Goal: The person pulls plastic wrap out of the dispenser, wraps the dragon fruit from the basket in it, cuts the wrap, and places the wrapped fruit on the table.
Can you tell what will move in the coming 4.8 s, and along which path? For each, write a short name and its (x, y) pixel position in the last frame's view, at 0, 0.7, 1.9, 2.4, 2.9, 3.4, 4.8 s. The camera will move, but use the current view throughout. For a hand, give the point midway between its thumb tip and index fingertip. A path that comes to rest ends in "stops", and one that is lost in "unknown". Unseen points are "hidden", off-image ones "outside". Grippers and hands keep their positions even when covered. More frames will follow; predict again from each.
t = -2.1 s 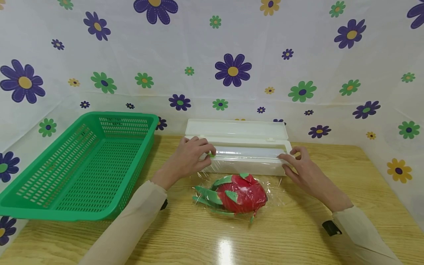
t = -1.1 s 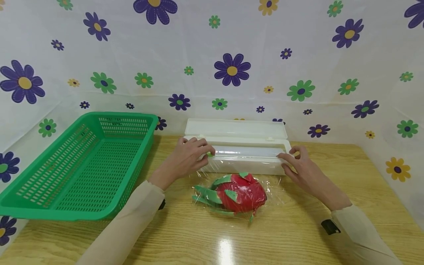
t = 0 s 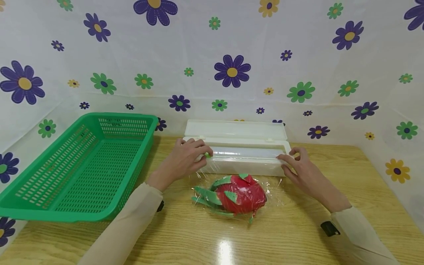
left hand: (203, 156) (203, 156) (203, 156) (201, 157) (200, 157) (199, 156) (190, 156)

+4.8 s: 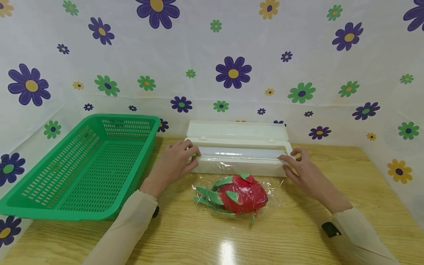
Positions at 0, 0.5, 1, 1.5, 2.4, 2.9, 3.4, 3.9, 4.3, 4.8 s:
right hand: (270, 162) (271, 162) (271, 162) (271, 162) (271, 162) (271, 162) (271, 162) (271, 161) (273, 160) (279, 157)

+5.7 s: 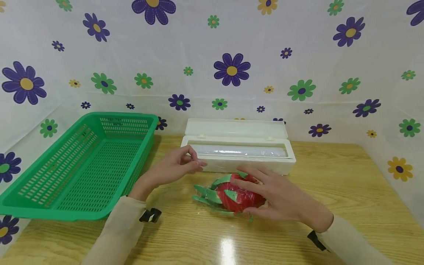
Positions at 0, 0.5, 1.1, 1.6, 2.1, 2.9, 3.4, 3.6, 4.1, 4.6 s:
clear plastic wrap sheet: (235, 187) (234, 189) (233, 190) (233, 190) (234, 190) (235, 190) (236, 190) (235, 191) (242, 191) (245, 190)
left hand: (193, 162) (193, 159) (190, 160) (191, 169) (202, 190) (212, 200) (209, 199) (206, 198) (216, 192) (239, 195)
right hand: (229, 193) (222, 192) (216, 191) (217, 189) (216, 187) (218, 185) (217, 186) (217, 186) (243, 162) (260, 162)

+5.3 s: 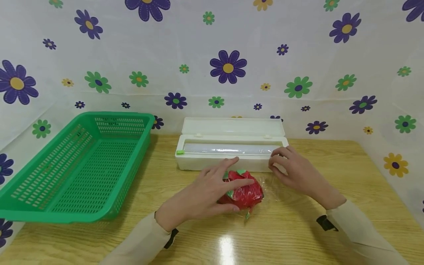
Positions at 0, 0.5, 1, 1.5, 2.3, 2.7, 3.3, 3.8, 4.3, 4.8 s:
clear plastic wrap sheet: (245, 188) (246, 188) (243, 188) (243, 188) (239, 189) (237, 188) (230, 189) (230, 189) (230, 188) (233, 187)
left hand: (238, 193) (241, 192) (241, 189) (241, 188) (236, 186) (235, 175) (229, 165) (231, 163) (228, 165) (221, 182)
right hand: (260, 166) (252, 160) (246, 171) (251, 179) (244, 196) (239, 199) (230, 193) (230, 193) (228, 189) (229, 187)

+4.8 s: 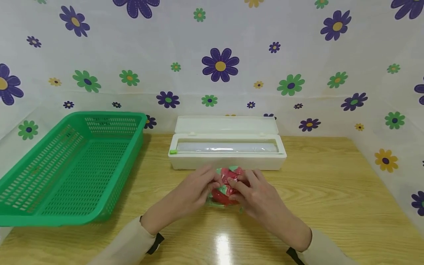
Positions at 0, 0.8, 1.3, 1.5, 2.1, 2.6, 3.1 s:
left hand: (214, 182) (212, 189) (210, 188) (209, 187) (211, 183) (209, 173) (188, 172)
right hand: (223, 186) (237, 184) (250, 186) (248, 187) (246, 186) (249, 182) (246, 176)

